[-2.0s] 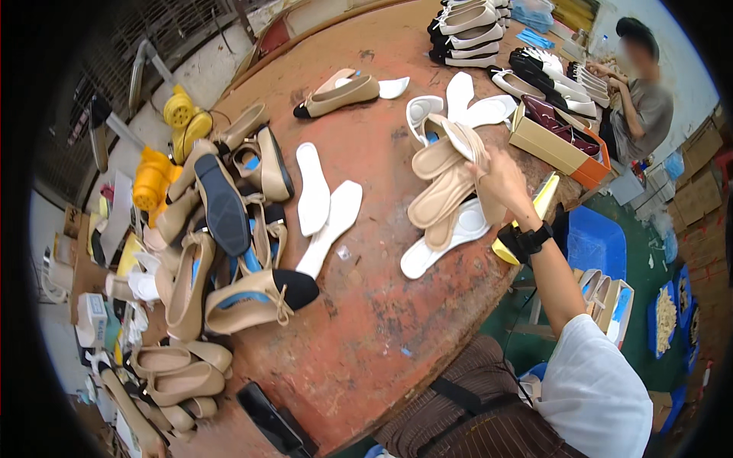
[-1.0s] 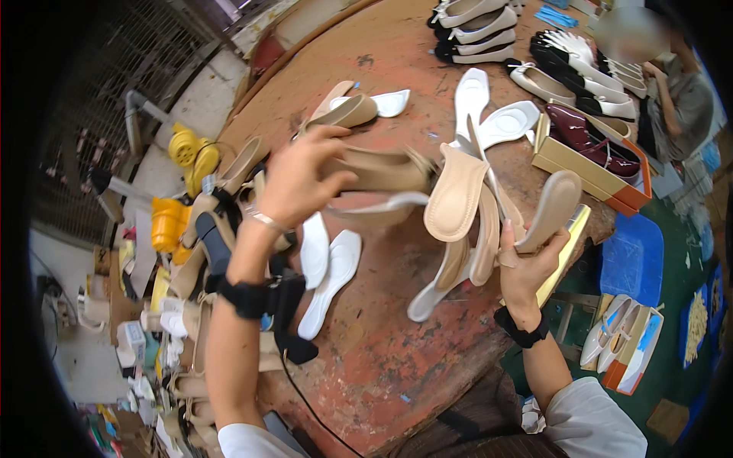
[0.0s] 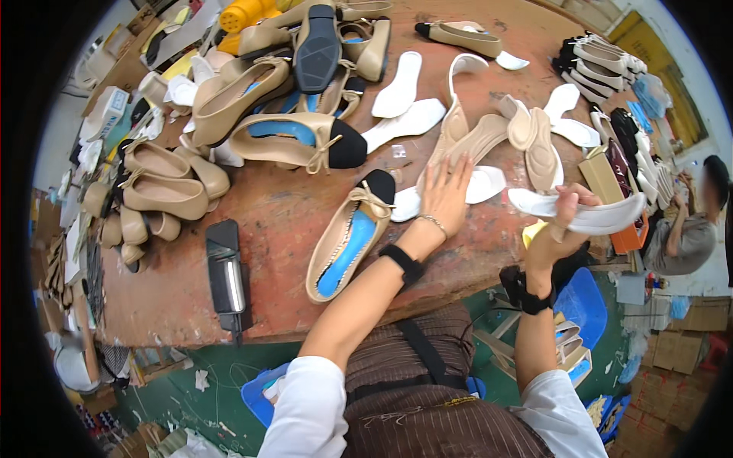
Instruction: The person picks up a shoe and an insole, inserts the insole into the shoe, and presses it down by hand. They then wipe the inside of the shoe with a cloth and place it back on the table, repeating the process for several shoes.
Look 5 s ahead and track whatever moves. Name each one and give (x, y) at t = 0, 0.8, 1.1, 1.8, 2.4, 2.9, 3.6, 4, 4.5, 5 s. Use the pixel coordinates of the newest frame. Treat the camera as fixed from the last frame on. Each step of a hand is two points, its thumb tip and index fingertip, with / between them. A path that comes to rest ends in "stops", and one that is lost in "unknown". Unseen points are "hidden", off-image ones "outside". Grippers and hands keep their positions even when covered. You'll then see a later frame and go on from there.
beige flat with black toe and bow: (350, 235) (321, 282) (317, 284) (327, 277) (332, 274) (362, 252) (361, 248) (305, 270) (119, 174) (116, 193)
beige insole with white back: (578, 211) (392, 253) (350, 272) (338, 279) (329, 263) (353, 271) (353, 267) (297, 277) hidden hidden
beige insole with white back: (454, 120) (451, 148) (451, 148) (451, 148) (451, 148) (451, 148) (451, 148) (451, 148) (485, 100) (512, 104)
white padded insole: (464, 189) (464, 189) (464, 189) (464, 189) (464, 189) (464, 189) (464, 189) (464, 189) (464, 189) (466, 165)
left hand: (465, 204)/(471, 157) (313, 318)/(301, 295) (329, 329)/(243, 293) (310, 323)/(283, 282) (344, 321)/(320, 294) (377, 327)/(369, 310) (375, 336)/(368, 315) (299, 356)/(296, 330) (129, 181)/(117, 151) (510, 83)/(498, 54)
right hand: (570, 193)/(575, 190) (372, 294)/(359, 276) (321, 315)/(315, 305) (314, 324)/(290, 313) (343, 238)/(332, 206) (356, 249)/(349, 224) (349, 258)/(350, 234) (394, 237)/(363, 221) (484, 167)/(482, 160) (513, 186)/(509, 176)

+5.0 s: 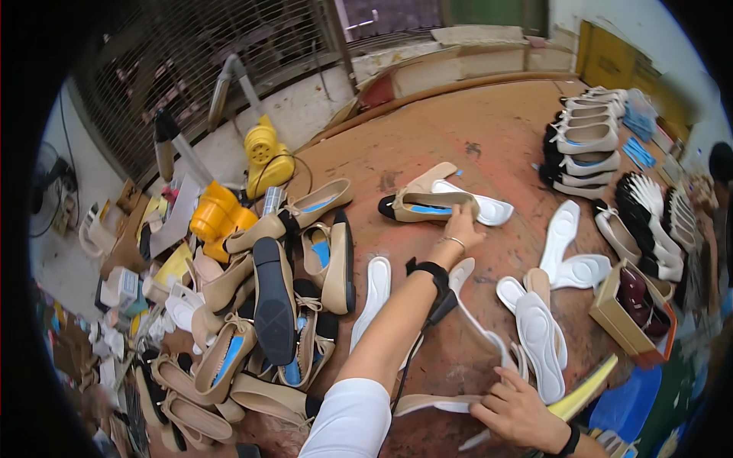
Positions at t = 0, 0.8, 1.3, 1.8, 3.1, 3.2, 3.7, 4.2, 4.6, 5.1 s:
beige flat with black toe and bow: (428, 207) (408, 413) (389, 418) (389, 418) (393, 424) (390, 439) outside outside stops
beige insole with white back: (479, 323) (477, 399) (615, 448) outside outside outside outside outside stops
white padded insole: (438, 404) (433, 431) (421, 325) (407, 283) stops
beige insole with white back: hidden outside (557, 376) (533, 354) (400, 390) stops
white padded insole: (369, 381) (347, 407) (349, 418) stops
left hand: (487, 237)/(466, 201) (415, 450)/(422, 445) (406, 388)/(397, 362) (515, 352)/(531, 339) (364, 436)/(359, 428) (365, 448)/(356, 444) outside outside outside outside
right hand: (487, 417)/(480, 411) (489, 440)/(483, 443) (636, 434)/(645, 403) unknown

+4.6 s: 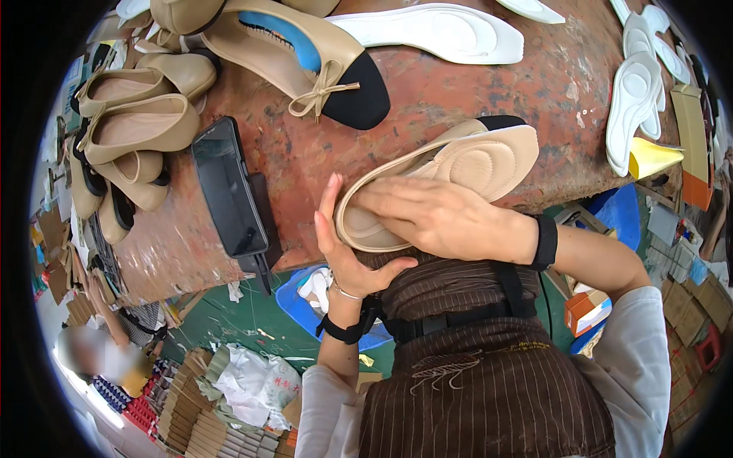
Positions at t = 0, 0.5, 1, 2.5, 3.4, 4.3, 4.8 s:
beige flat with black toe and bow: (407, 177) (410, 182) (453, 171) (442, 129) (74, 129) stops
beige insole with white back: (447, 181) (446, 176) (445, 144) (451, 150) hidden hidden hidden
beige insole with white back: (530, 9) (530, 9) (530, 9) (530, 9) (549, 19) (486, 162) (425, 183)
left hand: (422, 265)/(308, 207) (374, 224)/(360, 205) (471, 246)/(465, 211) (465, 257)/(459, 232) unknown
right hand: (405, 231)/(386, 215) (419, 226)/(398, 210) (469, 95)/(468, 60) (443, 148)/(428, 124) (567, 6)/outside (486, 198)/(467, 180) (390, 226)/(368, 209)

